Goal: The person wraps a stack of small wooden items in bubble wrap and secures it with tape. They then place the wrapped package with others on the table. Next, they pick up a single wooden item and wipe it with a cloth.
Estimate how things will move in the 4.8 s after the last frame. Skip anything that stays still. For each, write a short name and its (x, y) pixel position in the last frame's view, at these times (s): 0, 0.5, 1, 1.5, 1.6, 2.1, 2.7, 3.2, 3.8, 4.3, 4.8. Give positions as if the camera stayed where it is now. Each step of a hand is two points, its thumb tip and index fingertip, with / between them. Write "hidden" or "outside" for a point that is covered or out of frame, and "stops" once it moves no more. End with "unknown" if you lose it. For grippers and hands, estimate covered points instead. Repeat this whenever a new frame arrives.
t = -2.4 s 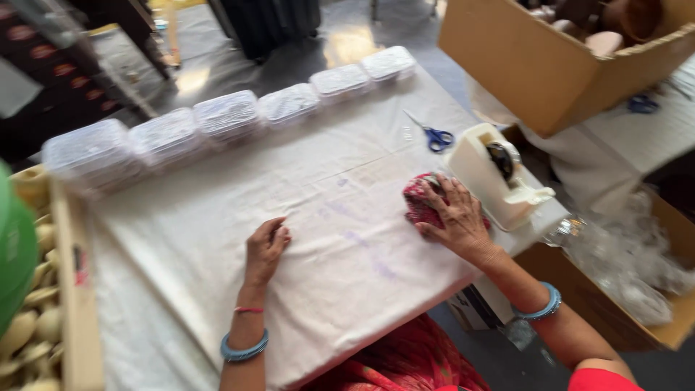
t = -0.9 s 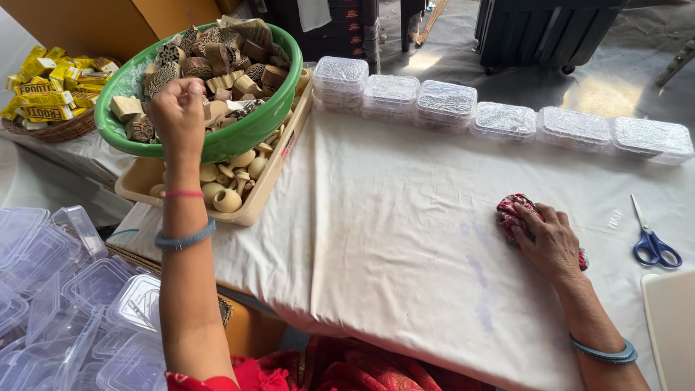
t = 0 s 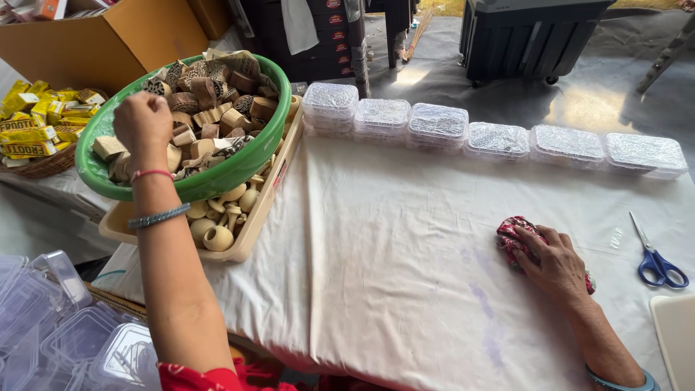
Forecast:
red patterned cloth: (519, 240) (512, 237) (517, 238) (516, 238) (514, 237) (516, 242) (522, 242) (515, 238) (523, 233) (449, 233) (453, 233)
paisley-shaped carved wooden block: hidden hidden (293, 130) (441, 223) (438, 225) (310, 148) hidden hidden hidden hidden hidden
fish-shaped carved wooden block: hidden hidden (152, 121) (152, 121) (152, 121) (152, 121) (155, 110) (146, 104) (421, 216) (435, 232) (444, 232)
left hand: (159, 98)/(155, 105) (184, 112)/(177, 102) (269, 122)/(280, 120) (426, 207)/(445, 203) (426, 212)/(444, 206) (324, 145)/(321, 133) (163, 115)/(138, 100) (148, 107)/(129, 108) (408, 192)/(438, 200) (429, 213)/(458, 218) (433, 211)/(459, 215)
right hand: (516, 254)/(516, 228) (512, 251)/(512, 225) (511, 249)/(517, 227) (515, 246)/(514, 228) (514, 246)/(513, 227) (516, 253)/(516, 232) (520, 254)/(524, 233) (513, 249)/(518, 229) (519, 239)/(526, 223) (441, 252)/(443, 236) (452, 247)/(454, 235)

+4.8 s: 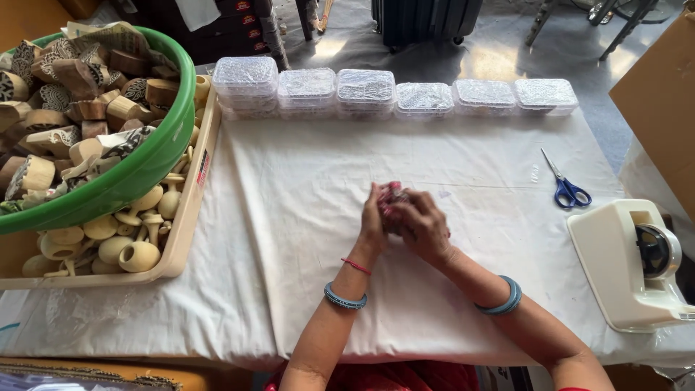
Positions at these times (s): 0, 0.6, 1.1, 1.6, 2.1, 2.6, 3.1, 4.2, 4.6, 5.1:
red patterned cloth: (393, 202) (380, 214) (380, 211) (384, 210) (389, 198) (404, 192) (386, 205) (386, 208) (416, 192) (439, 183)
fish-shaped carved wooden block: (386, 202) (378, 193) (380, 190) (379, 192) (379, 189) (378, 196) (377, 203) (373, 206) (387, 184) (410, 189)
left hand: (371, 184)/(397, 183) (352, 180)/(384, 173) (353, 177)/(387, 170) (351, 178)/(385, 170) (363, 179)/(382, 166) (387, 190)/(400, 190) (362, 183)/(391, 185) (360, 181)/(371, 184) (372, 181)/(375, 179) (418, 203)/(406, 182)
right hand: (395, 216)/(394, 204) (382, 231)/(377, 218) (381, 231)/(379, 216) (384, 225)/(382, 212) (385, 221)/(383, 186) (401, 197)/(405, 181) (387, 221)/(388, 197) (373, 228)/(388, 190) (400, 201)/(400, 180) (428, 178)/(430, 179)

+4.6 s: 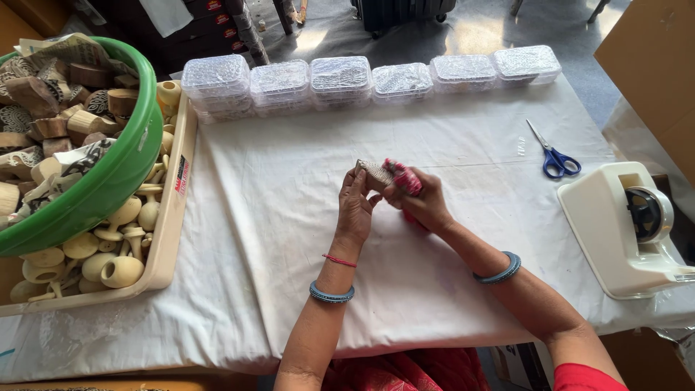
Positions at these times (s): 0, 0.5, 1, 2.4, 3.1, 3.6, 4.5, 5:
red patterned cloth: (405, 180) (428, 169) (408, 171) (385, 198) (399, 175) (400, 178) (393, 189) (396, 192)
fish-shaped carved wooden block: (375, 175) (399, 177) (384, 179) (384, 177) (386, 191) (386, 188) (376, 185) (380, 187)
left hand: (360, 173)/(364, 170) (408, 191)/(394, 171) (395, 185)/(379, 168) (364, 178)/(380, 166) (377, 178)/(388, 171) (375, 180)/(387, 191) (368, 169)/(384, 181) (375, 173)/(388, 191)
right hand: (389, 190)/(387, 169) (416, 165)/(419, 166) (401, 175)/(401, 159) (384, 207)/(381, 190) (402, 185)/(397, 163) (394, 188)/(396, 169) (375, 212)/(387, 177) (379, 208)/(389, 171)

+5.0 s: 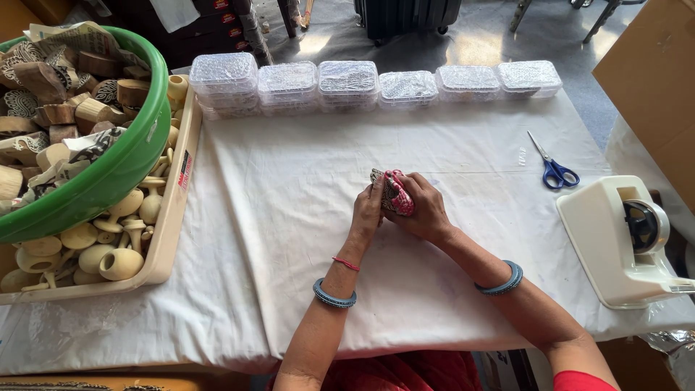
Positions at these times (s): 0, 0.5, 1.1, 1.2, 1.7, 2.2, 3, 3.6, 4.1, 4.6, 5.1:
red patterned cloth: (400, 195) (405, 187) (408, 178) (409, 177) (396, 185) (404, 181) (396, 194) (391, 194) (412, 191) (390, 201) (399, 191)
fish-shaped carved wooden block: (383, 190) (379, 182) (382, 176) (383, 174) (379, 174) (377, 171) (393, 170) (396, 175) (392, 186) (372, 194) (381, 202)
left hand: (379, 177)/(390, 194) (371, 174)/(378, 176) (391, 186)/(383, 163) (389, 186)/(381, 163) (386, 183)/(380, 163) (377, 181)/(373, 167) (381, 184)/(388, 173) (374, 183)/(388, 187) (381, 179)/(384, 189) (355, 179)/(384, 178) (365, 178)/(389, 183)
right hand: (383, 211)/(394, 174) (391, 202)/(397, 174) (410, 187)/(402, 162) (418, 190)/(403, 160) (409, 196)/(389, 175) (415, 188)/(394, 167) (395, 201)/(388, 178) (396, 206)/(384, 183) (400, 189)/(397, 175) (382, 216)/(379, 186) (393, 198)/(391, 175)

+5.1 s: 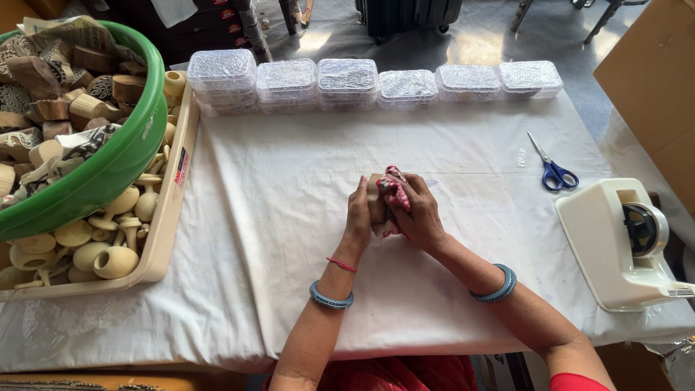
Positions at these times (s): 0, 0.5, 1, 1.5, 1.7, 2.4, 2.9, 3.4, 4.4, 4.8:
red patterned cloth: (395, 191) (396, 194) (379, 214) (387, 201) (386, 209) (394, 192) (381, 210) (379, 213) (397, 182) (390, 189)
fish-shaped carved wooden block: (378, 202) (378, 205) (363, 192) (372, 198) (366, 197) (371, 193) (364, 190) (360, 192) (381, 203) (382, 201)
left hand: (362, 178)/(386, 183) (368, 175)/(370, 181) (347, 178)/(365, 170) (360, 179)/(378, 173) (351, 178)/(370, 170) (357, 175)/(369, 162) (347, 176)/(363, 162) (337, 176)/(363, 168) (359, 176)/(385, 170) (374, 182)/(368, 160)
right hand: (389, 198)/(388, 175) (391, 202)/(390, 175) (372, 225)/(373, 203) (368, 221)/(382, 178) (369, 221)/(380, 192) (377, 207)/(388, 171) (378, 218)/(368, 197) (373, 231)/(360, 212) (396, 187)/(395, 168) (394, 193)/(387, 176)

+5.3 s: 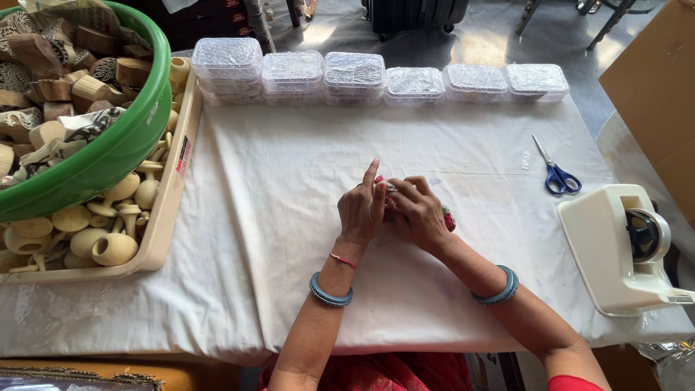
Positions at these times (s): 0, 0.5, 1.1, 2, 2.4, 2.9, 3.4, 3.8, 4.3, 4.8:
red patterned cloth: (391, 195) (398, 189) (414, 193) (393, 187) (407, 208) (399, 191) (392, 208) (389, 207) (398, 192) (390, 204)
fish-shaped carved wooden block: (382, 201) (380, 202) (385, 196) (380, 193) (379, 186) (372, 190) (361, 188) (375, 189) (384, 205) (358, 191)
left hand: (381, 182)/(374, 158) (356, 173)/(376, 163) (363, 173)/(392, 172) (360, 171)/(379, 161) (358, 171)/(376, 162) (358, 175)/(375, 164) (347, 175)/(369, 167) (362, 177)/(385, 173) (377, 180)/(394, 176) (353, 173)/(358, 169)
right hand: (391, 203)/(385, 187) (399, 187)/(391, 177) (404, 181)/(412, 173) (376, 215)/(389, 168) (378, 213)/(371, 198) (391, 190)/(391, 172) (378, 222)/(368, 201) (386, 212)/(376, 198) (400, 200)/(392, 182) (384, 204)/(382, 190)

